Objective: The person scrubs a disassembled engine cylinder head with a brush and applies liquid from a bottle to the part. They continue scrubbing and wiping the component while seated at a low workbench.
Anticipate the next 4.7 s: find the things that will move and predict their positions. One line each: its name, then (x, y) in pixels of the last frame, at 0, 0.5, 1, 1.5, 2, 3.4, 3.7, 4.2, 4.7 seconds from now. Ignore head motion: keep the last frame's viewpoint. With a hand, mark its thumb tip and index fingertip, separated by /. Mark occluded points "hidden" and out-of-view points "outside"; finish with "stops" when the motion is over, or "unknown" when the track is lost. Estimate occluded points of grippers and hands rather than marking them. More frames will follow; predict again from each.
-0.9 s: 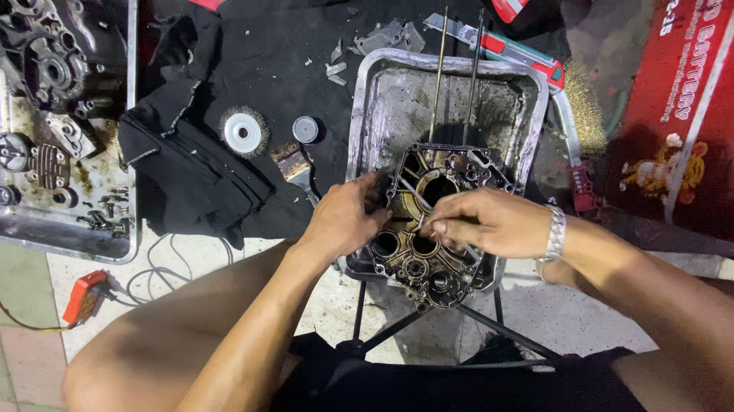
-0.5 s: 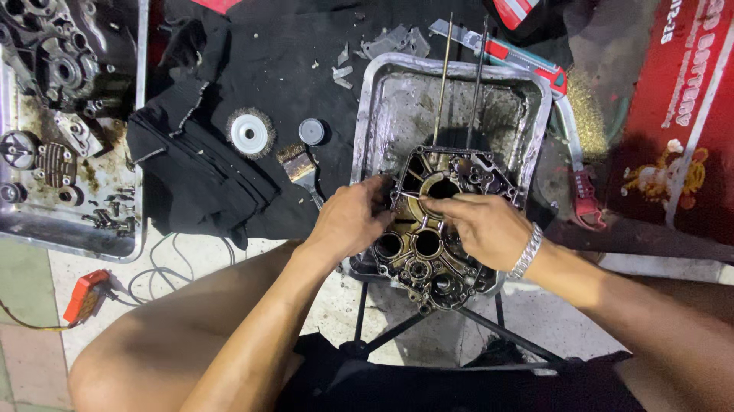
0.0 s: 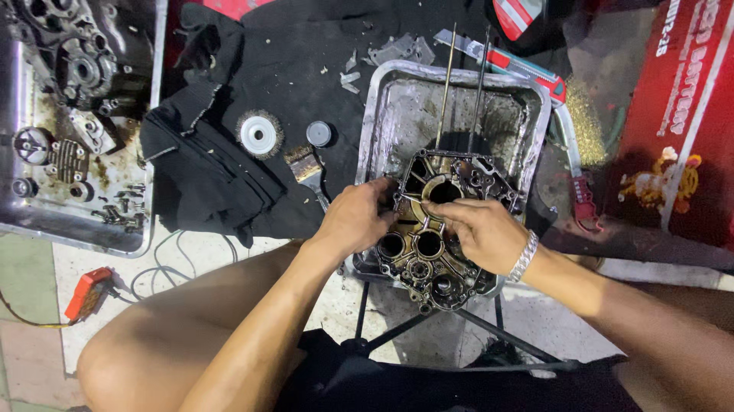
black cloth rag: (213, 169) (213, 169) (222, 287) outside outside outside outside outside outside
left hand: (395, 218)/(390, 186) (279, 145)/(337, 154) (282, 276)/(252, 252) outside outside outside outside outside outside
right hand: (467, 211)/(431, 194) (447, 211)/(428, 181) (329, 287)/(336, 225) outside outside outside outside outside outside

